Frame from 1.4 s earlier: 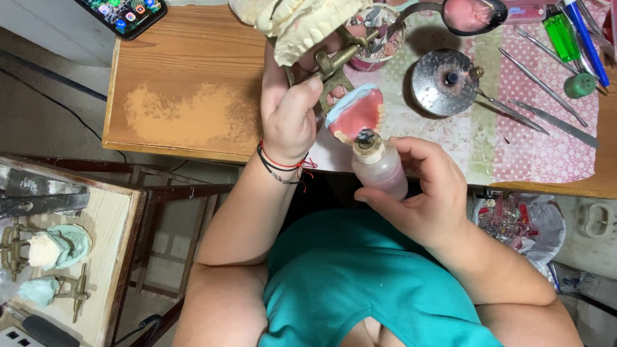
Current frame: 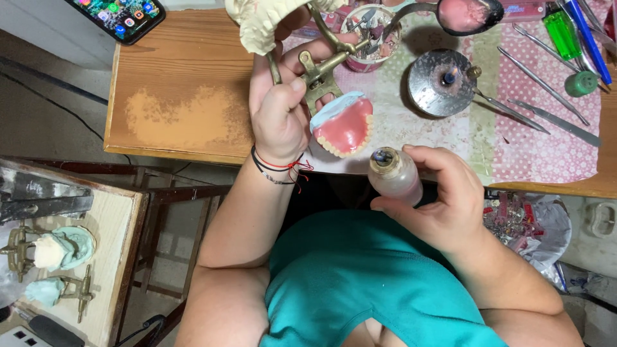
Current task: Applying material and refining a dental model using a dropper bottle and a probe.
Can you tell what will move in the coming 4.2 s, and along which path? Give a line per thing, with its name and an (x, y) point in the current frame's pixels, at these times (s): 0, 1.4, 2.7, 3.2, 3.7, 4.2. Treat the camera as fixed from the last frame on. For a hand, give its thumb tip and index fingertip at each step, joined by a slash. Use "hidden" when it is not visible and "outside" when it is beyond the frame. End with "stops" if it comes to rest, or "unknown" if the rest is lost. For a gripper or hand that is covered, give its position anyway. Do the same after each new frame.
brass articulator with plaster cast and pink wax denture: (316, 75) (318, 77) (324, 84) (323, 86) (319, 94) (311, 94)
translucent plastic squeeze torch bottle: (394, 177) (399, 173) (398, 171) (403, 167) (393, 170) (379, 168)
left hand: (303, 85)/(313, 45) (308, 78)/(308, 21) (312, 74)/(323, 41) (311, 77)/(323, 29) (306, 85)/(314, 33) (302, 84)/(316, 28)
right hand: (373, 205)/(409, 153) (379, 200)/(413, 150) (378, 200)/(410, 150) (382, 196)/(419, 144) (376, 200)/(403, 148) (366, 200)/(393, 144)

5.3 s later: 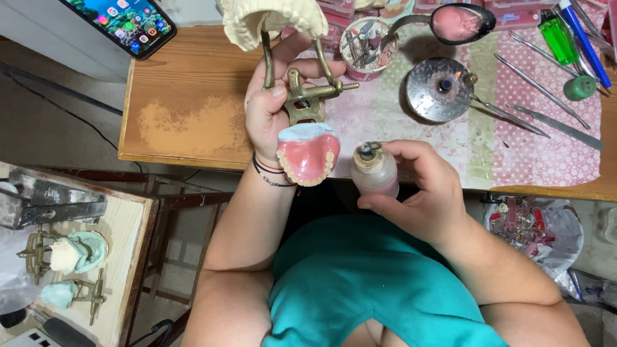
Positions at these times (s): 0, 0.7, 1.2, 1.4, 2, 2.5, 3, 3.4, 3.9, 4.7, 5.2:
brass articulator with plaster cast and pink wax denture: (300, 96) (298, 90) (305, 92) (312, 93) (324, 94) (320, 96) (303, 103) (299, 97) (299, 93) (295, 91) (288, 95)
translucent plastic squeeze torch bottle: (374, 173) (387, 161) (388, 171) (400, 163) (390, 163) (403, 157) (388, 170) (380, 184) (386, 170) (401, 168) (368, 184)
left hand: (285, 88)/(305, 37) (281, 85)/(292, 35) (292, 90)/(298, 53) (297, 91)/(303, 56) (306, 91)/(312, 48) (305, 92)/(318, 67) (290, 97)/(299, 48) (283, 91)/(295, 41) (286, 92)/(283, 53) (279, 90)/(282, 51) (270, 96)/(268, 41)
right hand: (359, 203)/(383, 150) (368, 193)/(403, 140) (369, 200)/(406, 149) (380, 192)/(418, 143) (374, 188)/(406, 140) (384, 186)/(421, 135) (373, 201)/(399, 149) (371, 213)/(390, 160) (368, 202)/(404, 147) (381, 198)/(417, 148) (353, 222)/(383, 162)

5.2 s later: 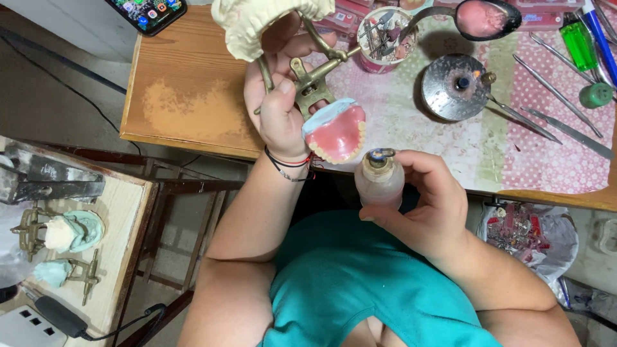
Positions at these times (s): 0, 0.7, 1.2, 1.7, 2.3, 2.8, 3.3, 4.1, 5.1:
brass articulator with plaster cast and pink wax denture: (306, 81) (312, 77) (315, 76) (323, 92) (337, 84) (338, 86) (343, 93) (326, 90) (321, 80)
translucent plastic squeeze torch bottle: (379, 179) (401, 170) (407, 167) (415, 168) (408, 170) (431, 167) (446, 159) (470, 158) (598, 142)
left hand: (288, 80)/(288, 22) (294, 79)/(285, 35) (300, 73)/(303, 31) (307, 94)/(312, 46) (322, 77)/(337, 39) (327, 76)/(340, 50) (330, 85)/(351, 41) (316, 81)/(341, 32) (307, 67)/(333, 25)
right hand: (361, 217)/(396, 158) (378, 200)/(423, 147) (385, 196)/(428, 146) (393, 199)/(434, 148) (387, 197)/(423, 147) (409, 197)/(453, 143) (422, 188)/(463, 138) (456, 186)/(499, 140) (593, 150)/(595, 137)

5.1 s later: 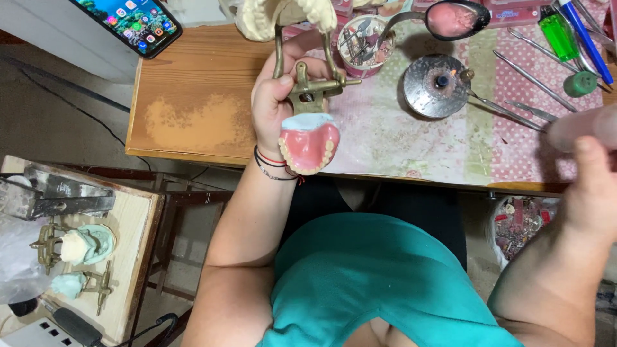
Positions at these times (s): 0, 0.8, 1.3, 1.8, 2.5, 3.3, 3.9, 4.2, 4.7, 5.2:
brass articulator with plaster cast and pink wax denture: (305, 89) (322, 93) (319, 85) (314, 81) (303, 77) (286, 104) (288, 136) (287, 130) (288, 130) (282, 132)
translucent plastic squeeze torch bottle: (584, 131) (373, 158) (381, 162) (394, 155) (410, 147) (420, 147) (427, 148) (418, 164) (428, 162) (447, 157)
left hand: (289, 78)/(312, 39) (304, 83)/(337, 54) (300, 83)/(319, 58) (293, 81)/(307, 56) (300, 91)/(276, 57) (310, 118)/(256, 64) (308, 138)/(242, 88) (308, 137)/(237, 85) (307, 137)/(230, 114) (300, 139)/(197, 110)
right hand: (579, 139)/(582, 127) (360, 189)/(386, 131) (363, 197)/(403, 134) (371, 190)/(421, 127) (385, 180)/(440, 125) (399, 175)/(449, 128) (407, 178)/(458, 131) (394, 194)/(445, 140) (404, 192)/(456, 140) (428, 185)/(480, 136)

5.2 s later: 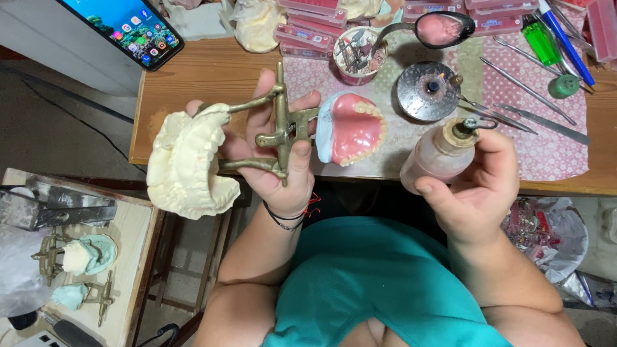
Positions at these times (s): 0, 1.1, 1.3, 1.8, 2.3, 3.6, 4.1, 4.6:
brass articulator with plaster cast and pink wax denture: (282, 135) (286, 126) (285, 126) (280, 121) (283, 123) (275, 121) (274, 123) (276, 138)
translucent plastic squeeze torch bottle: (441, 155) (391, 165) (389, 164) (411, 160) (397, 154) (397, 161) (396, 164) (430, 156)
left hand: (300, 141)/(201, 115) (305, 130)/(211, 115) (306, 130)/(210, 116) (302, 127)/(217, 113) (301, 125)/(208, 111) (294, 122)/(203, 108) (297, 128)/(208, 115) (297, 141)/(204, 125)
right hand: (423, 183)/(471, 135) (372, 200)/(414, 142) (372, 194)/(412, 140) (390, 193)/(437, 138) (375, 184)/(418, 131) (375, 194)/(418, 139) (376, 196)/(418, 141) (414, 187)/(461, 133)

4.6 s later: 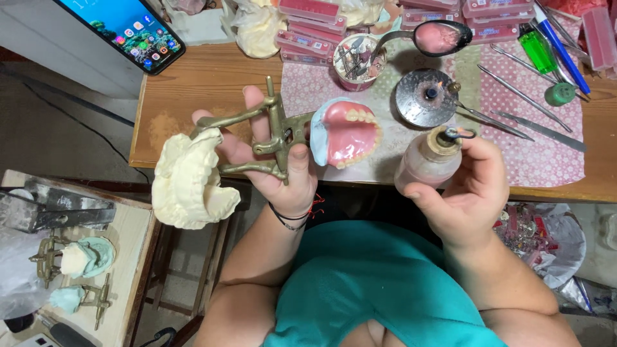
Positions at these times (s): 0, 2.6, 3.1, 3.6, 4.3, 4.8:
brass articulator with plaster cast and pink wax denture: (277, 142) (314, 118) stops
translucent plastic squeeze torch bottle: (429, 160) hidden hidden outside outside hidden
long thin metal probe: (525, 98) (525, 98) (525, 98) (525, 98) (513, 90) (547, 108)
left hand: (297, 145)/(205, 128) (326, 134)/(273, 88) (322, 135)/(268, 88) (316, 133)/(287, 88) (312, 127)/(301, 93) (312, 130)/(310, 98)

